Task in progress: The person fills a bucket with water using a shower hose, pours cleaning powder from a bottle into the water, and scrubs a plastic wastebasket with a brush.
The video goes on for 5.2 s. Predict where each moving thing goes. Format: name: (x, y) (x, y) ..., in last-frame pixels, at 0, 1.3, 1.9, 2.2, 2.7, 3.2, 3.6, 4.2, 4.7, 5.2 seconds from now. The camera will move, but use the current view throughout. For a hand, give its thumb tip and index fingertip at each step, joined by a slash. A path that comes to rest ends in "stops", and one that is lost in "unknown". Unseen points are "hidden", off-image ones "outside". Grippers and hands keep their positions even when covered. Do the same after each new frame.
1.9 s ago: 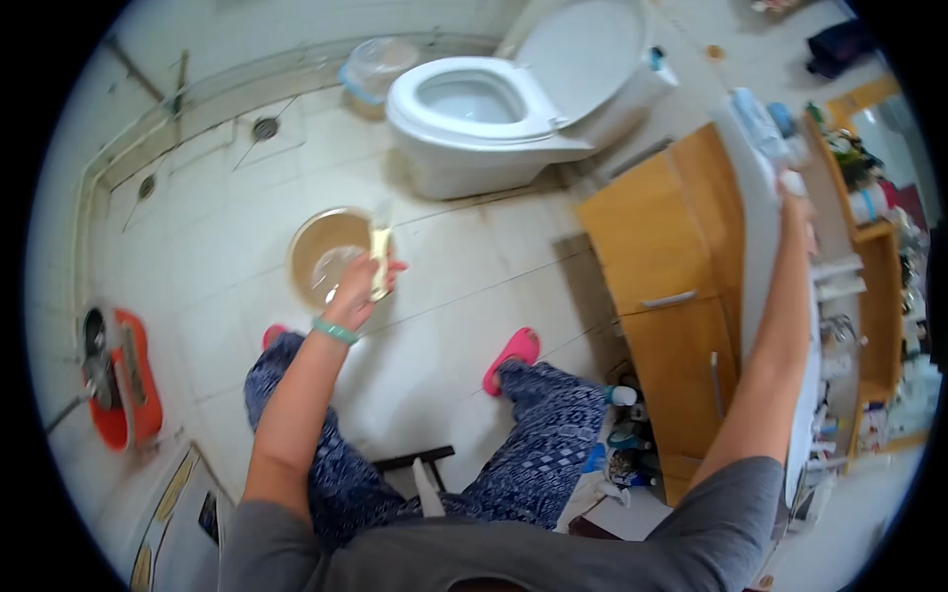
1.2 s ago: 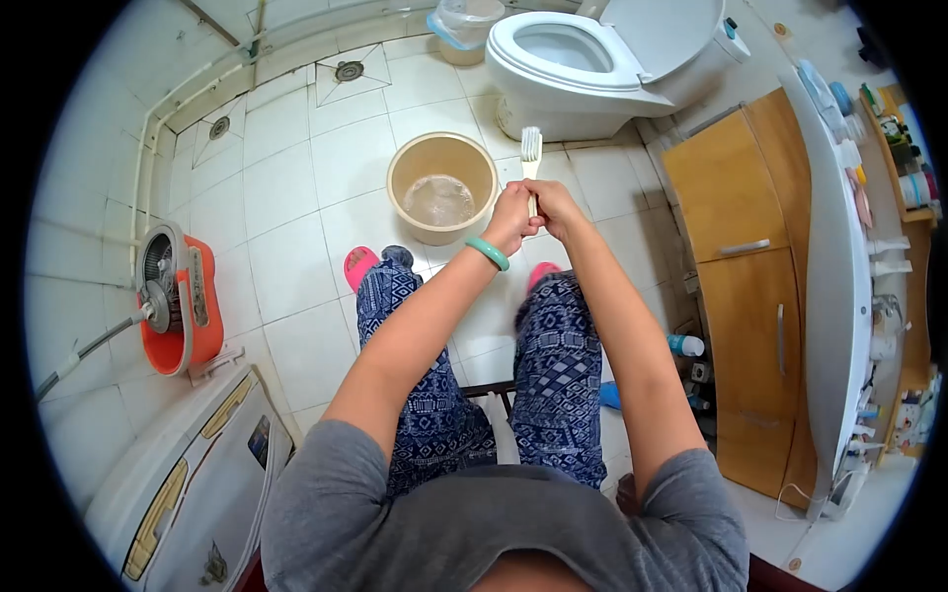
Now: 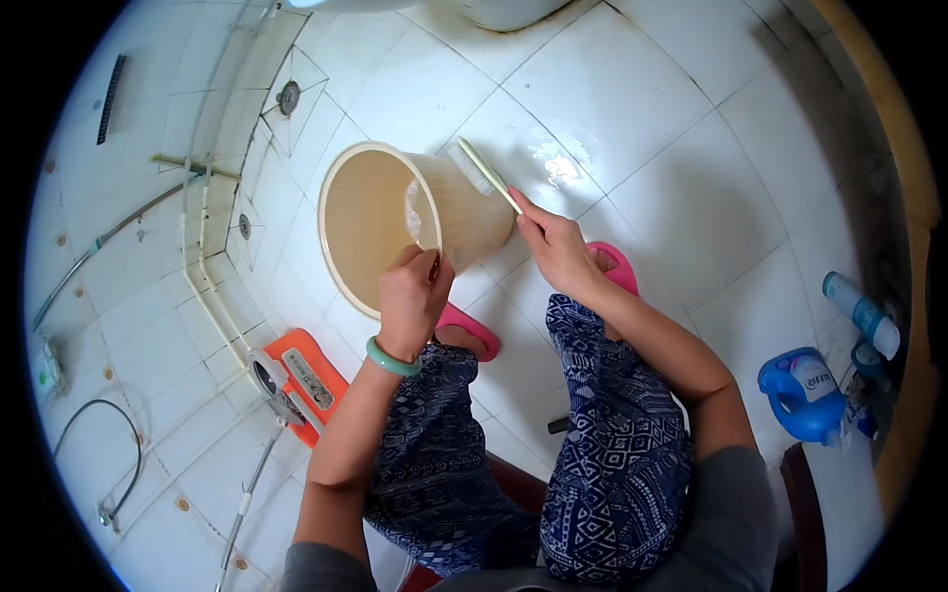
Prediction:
beige plastic wastebasket: (412, 222) (369, 220) (383, 212) (379, 216) (379, 205) stops
pale yellow scrub brush: (489, 175) (378, 186) (397, 170) (382, 174) (343, 185) (341, 199) (340, 182) (410, 175) (355, 185) (353, 188)
left hand: (444, 260)/(436, 270) (354, 241)/(354, 244) (310, 228)/(320, 246) (296, 229)/(309, 254) (305, 219)/(315, 238) (299, 219)/(308, 238) stops
right hand: (522, 222)/(515, 188) (419, 229)/(415, 193) (435, 240)/(413, 192) (427, 238)/(402, 190) (403, 240)/(376, 198) (428, 208)/(383, 190) (425, 187)/(378, 172) (468, 197)/(424, 176) (440, 196)/(394, 178) (436, 196)/(389, 184)

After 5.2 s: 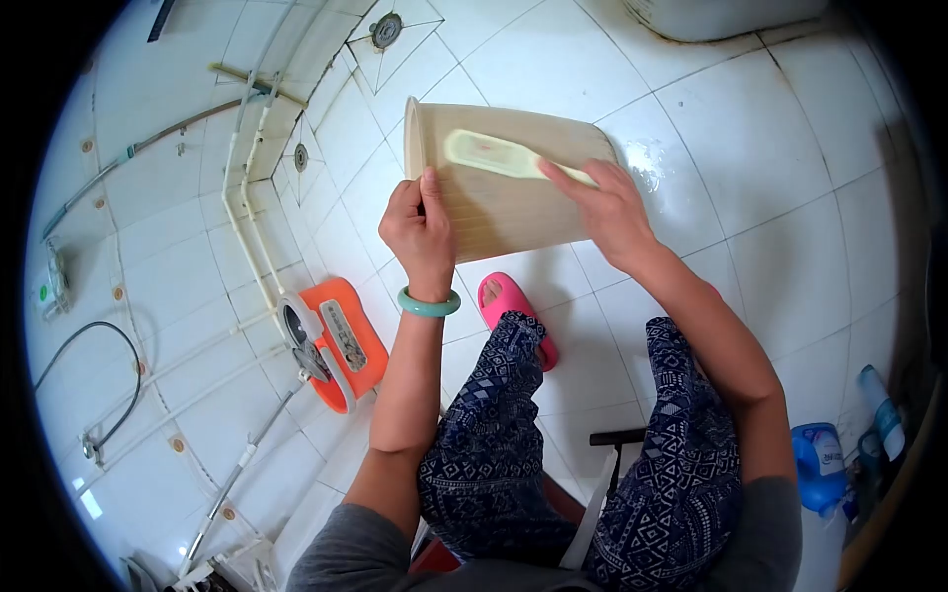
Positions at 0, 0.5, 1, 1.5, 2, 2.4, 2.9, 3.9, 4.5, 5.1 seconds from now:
pale yellow scrub brush: (504, 157) (560, 195) (518, 203) (487, 191) (592, 153) (603, 147) (539, 171) (594, 159) (616, 136) (600, 179)
left hand: (429, 172)/(431, 204) (424, 170)/(427, 208) (419, 166)/(424, 211) (420, 168)/(428, 210) (426, 170)/(432, 215) (405, 175)/(416, 218) (414, 173)/(421, 217) (424, 176)/(424, 217) (433, 171)/(431, 214) (449, 168)/(445, 209)
right hand: (597, 198)/(554, 168) (621, 224)/(578, 198) (607, 224)/(563, 202) (577, 241)/(543, 208) (604, 230)/(605, 181) (611, 231)/(613, 174) (594, 246)/(592, 186) (619, 223)/(621, 180) (634, 190)/(634, 158) (621, 248)/(621, 205)

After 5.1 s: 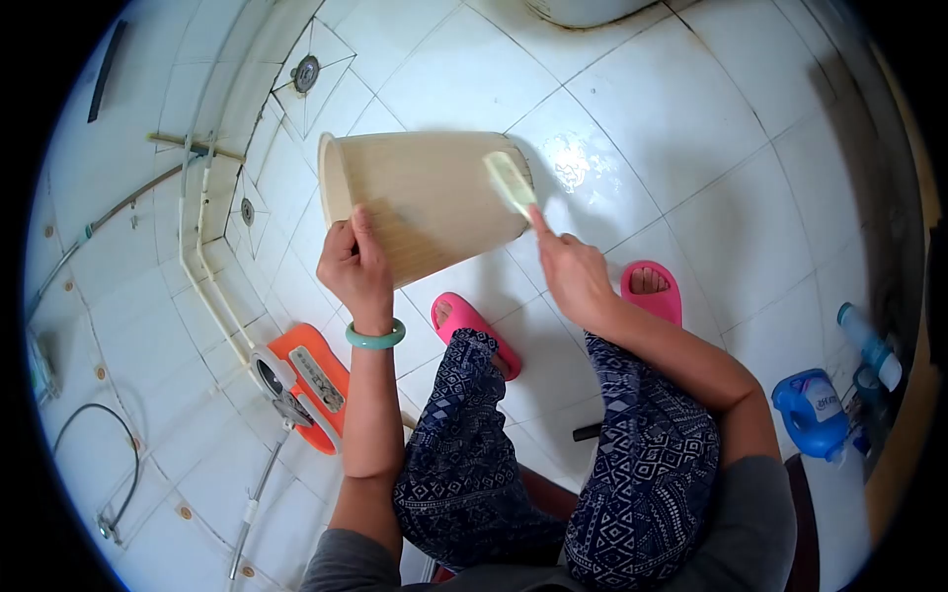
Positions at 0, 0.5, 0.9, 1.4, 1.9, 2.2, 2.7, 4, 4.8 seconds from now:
beige plastic wastebasket: (422, 201) (404, 211) (401, 210) (403, 208) (401, 208) (409, 205) (424, 201) (441, 194) (439, 202)
pale yellow scrub brush: (514, 185) (461, 171) (466, 171) (491, 177) (423, 215) (444, 184) (444, 154) (446, 140) (500, 155)
left hand: (357, 210)/(363, 248) (318, 227)/(335, 261) (318, 227)/(334, 261) (317, 220)/(337, 256) (314, 218)/(334, 252) (331, 219)/(343, 255) (374, 221)/(378, 235) (414, 220)/(415, 232) (424, 246)/(424, 250)
right hand: (547, 248)/(540, 206) (508, 245)/(488, 192) (504, 254)/(485, 201) (519, 258)/(501, 206) (497, 273)/(470, 224) (498, 250)/(479, 200) (483, 234)/(465, 178) (491, 238)/(484, 176) (511, 214)/(505, 165)

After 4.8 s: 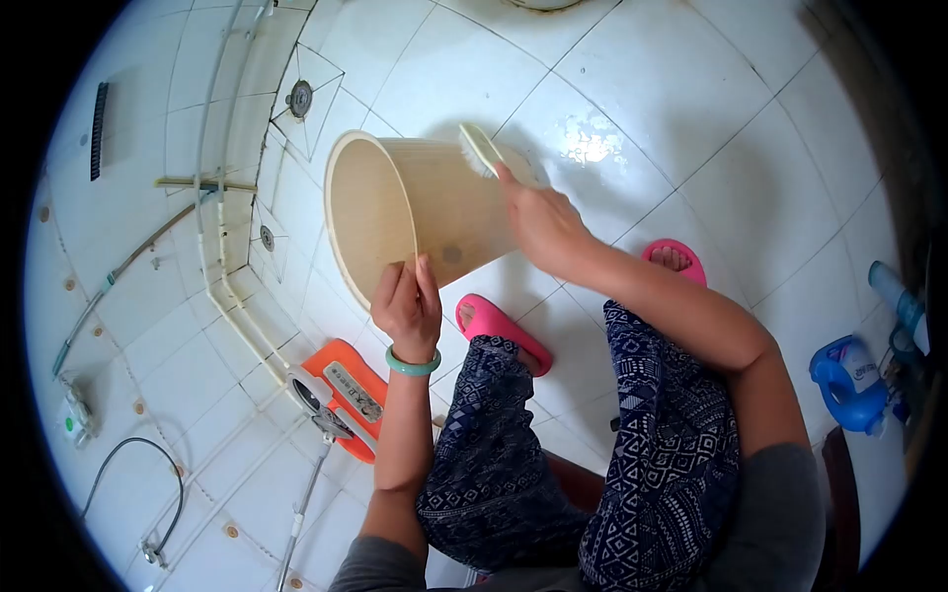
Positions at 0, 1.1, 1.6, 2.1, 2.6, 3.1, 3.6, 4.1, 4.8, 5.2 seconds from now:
beige plastic wastebasket: (427, 210) (440, 235) (441, 231) (451, 237) (437, 252) (404, 256) (420, 227) (411, 236) stops
pale yellow scrub brush: (483, 152) (522, 184) (514, 186) (478, 209) (459, 209) (482, 205) (485, 172) (482, 182) (394, 217) (363, 226)
left hand: (417, 257)/(419, 260) (475, 311)/(472, 302) (477, 218)/(459, 231) (462, 254)/(447, 272) (407, 298)/(404, 319) (380, 279)/(384, 302) (355, 256)/(364, 278) (335, 277)/(354, 296) (337, 274)/(353, 294) (347, 271)/(361, 290)
right hand: (503, 211)/(491, 161) (549, 235)/(541, 200) (548, 245)/(532, 202) (539, 265)/(519, 216) (506, 283)/(477, 228) (522, 269)/(501, 217) (529, 252)/(506, 194) (530, 255)/(499, 198) (482, 272)/(430, 226) (461, 281)/(412, 234)

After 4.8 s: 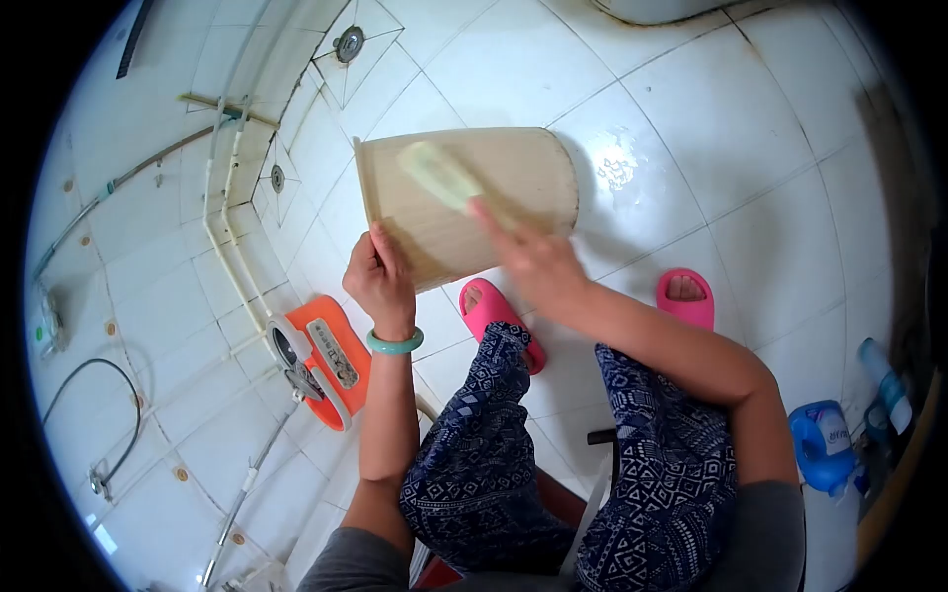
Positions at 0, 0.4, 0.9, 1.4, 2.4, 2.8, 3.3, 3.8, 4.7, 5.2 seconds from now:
beige plastic wastebasket: (462, 200) (466, 201) (450, 200) (456, 206) (434, 196) (469, 184) (473, 187) (469, 181) (463, 182) (472, 181)
pale yellow scrub brush: (449, 181) (418, 182) (466, 154) (455, 208) (398, 159) (515, 127) (468, 148) (513, 151) (510, 156) (514, 161)
left hand: (376, 225)/(385, 251) (389, 224)/(395, 248) (406, 227)/(409, 255) (549, 272)/(533, 283) (485, 224)/(470, 246) (449, 199)/(440, 228) (441, 197)/(439, 224) (424, 187)/(427, 219) (412, 187)/(418, 218) (405, 182)/(413, 214)
right hand: (523, 258)/(487, 199) (504, 263)/(472, 203) (521, 244)/(502, 180) (506, 191)/(488, 187) (458, 145)/(449, 141) (560, 205)/(544, 159) (540, 240)/(522, 174) (547, 250)/(530, 178) (543, 260)/(533, 184) (567, 247)/(561, 184)

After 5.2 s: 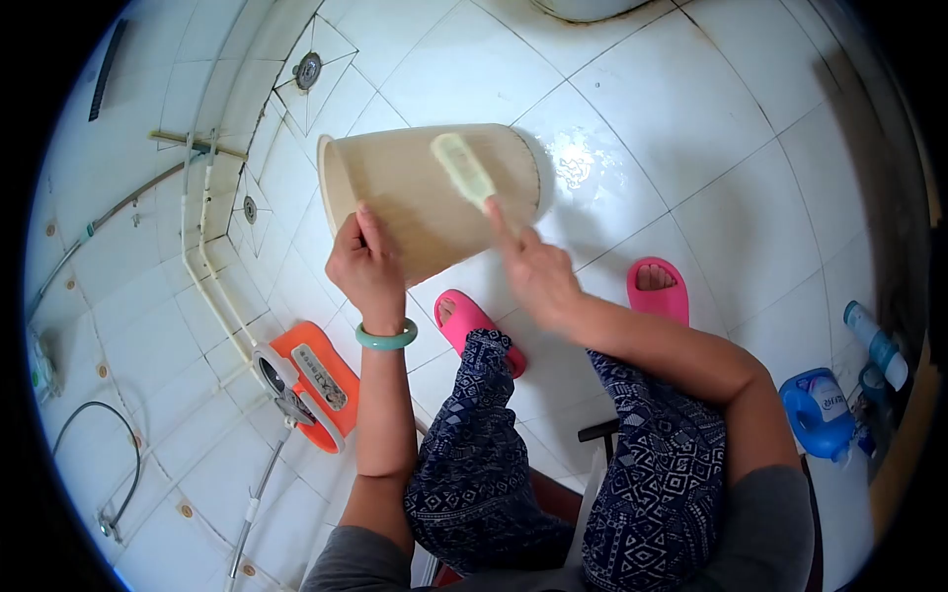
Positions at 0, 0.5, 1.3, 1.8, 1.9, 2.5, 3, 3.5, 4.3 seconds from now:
beige plastic wastebasket: (427, 198) (414, 202) (422, 192) (419, 197) (419, 198) (411, 192) (408, 194) (396, 200) (395, 201)
pale yellow scrub brush: (468, 173) (503, 144) (476, 176) (505, 139) (496, 119) (513, 158) (514, 192) (494, 190) (486, 197)
left hand: (362, 206)/(374, 236) (326, 213)/(346, 237) (340, 196)/(357, 224) (336, 205)/(353, 225) (334, 206)/(351, 223) (355, 191)/(366, 220) (333, 187)/(345, 215) (304, 201)/(325, 225) (303, 204)/(324, 226)
right hand: (528, 251)/(515, 191) (530, 230)/(517, 171) (526, 249)/(514, 195) (537, 208)/(531, 161) (530, 178)/(524, 138) (539, 214)/(535, 175) (546, 259)/(537, 210) (533, 266)/(517, 212) (527, 265)/(509, 217)

